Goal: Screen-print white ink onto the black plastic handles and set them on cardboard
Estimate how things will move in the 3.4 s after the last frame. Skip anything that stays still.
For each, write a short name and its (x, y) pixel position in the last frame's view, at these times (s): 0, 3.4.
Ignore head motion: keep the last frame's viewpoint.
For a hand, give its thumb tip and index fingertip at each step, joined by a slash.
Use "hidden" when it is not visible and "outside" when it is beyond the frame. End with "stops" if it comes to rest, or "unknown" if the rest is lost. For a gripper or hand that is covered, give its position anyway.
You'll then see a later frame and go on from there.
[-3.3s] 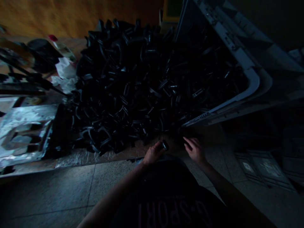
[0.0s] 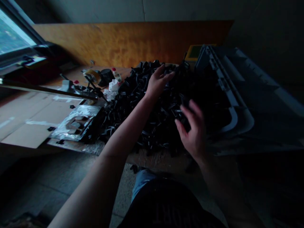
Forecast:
left hand: (162, 76)/(164, 73) (132, 201)/(134, 199)

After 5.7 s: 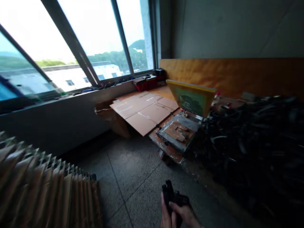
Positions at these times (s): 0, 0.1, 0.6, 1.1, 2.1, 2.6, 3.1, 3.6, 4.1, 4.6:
yellow-edged screen printing frame: (191, 99) (191, 99) (191, 99) (191, 99) (191, 99) (194, 94) (181, 127) (181, 129) (181, 129) (180, 116)
small ink squeegee: hidden hidden hidden hidden hidden hidden (188, 115) (182, 124) (178, 127) (190, 109)
black plastic handle: hidden hidden hidden (230, 154) (180, 128) hidden hidden hidden hidden hidden
black plastic handle: (168, 194) (182, 181) (282, 115) hidden hidden hidden hidden hidden hidden hidden
black plastic handle: (181, 200) (194, 191) outside hidden hidden hidden hidden hidden hidden hidden
left hand: (177, 214)/(166, 191) (184, 199)/(171, 179) (288, 128)/(275, 112) (191, 134)/(193, 134) (163, 117)/(164, 119) (170, 89)/(173, 93) (167, 118)/(168, 118) (167, 124)/(168, 123) (167, 123)/(168, 123) (167, 104)/(170, 108)
right hand: (171, 204)/(169, 203) (182, 190)/(181, 185) (290, 118)/(301, 116) (232, 155)/(229, 148) (180, 130)/(182, 130) (173, 131)/(175, 125) (198, 120)/(201, 116) (183, 125)/(182, 126) (181, 127)/(178, 127) (199, 107)/(203, 103)

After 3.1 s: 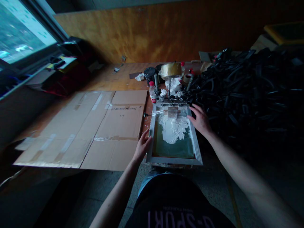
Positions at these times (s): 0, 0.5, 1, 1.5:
small ink squeegee: (172, 113) (171, 129) (171, 137) (173, 106)
left hand: (152, 137)/(149, 130) (153, 138)/(152, 133) (153, 138)/(152, 133) (143, 122)/(148, 122)
right hand: (189, 115)/(189, 108) (175, 130)/(173, 132) (176, 137)/(171, 138) (184, 99)/(186, 91)

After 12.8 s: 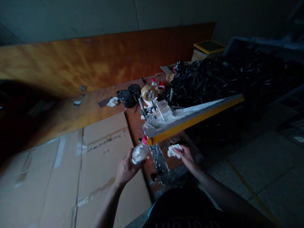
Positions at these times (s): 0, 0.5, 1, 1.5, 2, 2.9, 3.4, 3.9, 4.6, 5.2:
yellow-edged screen printing frame: (190, 118) (190, 118) (190, 118) (190, 118) (190, 118) (190, 118) (190, 118) (190, 118) (194, 141) (190, 147)
small ink squeegee: (164, 110) (164, 110) (164, 110) (164, 110) (164, 110) (164, 110) (164, 110) (164, 110) (164, 110) (173, 137)
clear solvent bottle with red cap: (140, 151) (166, 159) (176, 161) (174, 162) (148, 176) (127, 141) (131, 128) (133, 118) stops
crumpled white wipe: (174, 151) (182, 154) (184, 153) (186, 150) (174, 151) (177, 153) (186, 155) (185, 149) hidden hidden
left hand: (147, 165)/(142, 154) (159, 170)/(158, 159) (165, 170)/(166, 163) (171, 178)/(166, 165) (161, 182)/(149, 176) (138, 141)/(129, 138) unknown
right hand: (173, 148)/(172, 148) (182, 150)/(181, 157) (186, 151)/(183, 156) (187, 150)/(182, 148) (173, 151)/(172, 156) (178, 155)/(177, 158) (184, 155)/(183, 157) (183, 146)/(181, 147) (190, 108)/(187, 101) (177, 139)/(177, 135)

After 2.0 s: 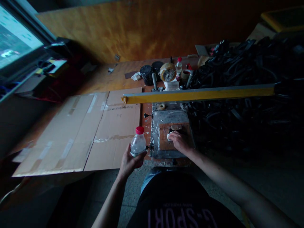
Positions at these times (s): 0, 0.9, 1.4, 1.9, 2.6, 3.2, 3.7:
yellow-edged screen printing frame: (195, 95) (195, 95) (195, 95) (195, 95) (185, 129) (181, 135) (182, 133)
small ink squeegee: (172, 86) (172, 86) (172, 86) (172, 86) (172, 86) (170, 121) (177, 106)
clear solvent bottle with red cap: (138, 143) (133, 111) (139, 101) (145, 94) stops
crumpled white wipe: (170, 136) (172, 139) (179, 144) (180, 138) hidden hidden hidden
left hand: (145, 152)/(139, 143) (141, 114)/(136, 109) unknown
right hand: (170, 136)/(168, 139) (173, 140)/(170, 143) (177, 142)/(175, 143) (179, 134)/(178, 135) (202, 98)/(203, 89) (174, 124)/(176, 121) (178, 112)/(177, 106)

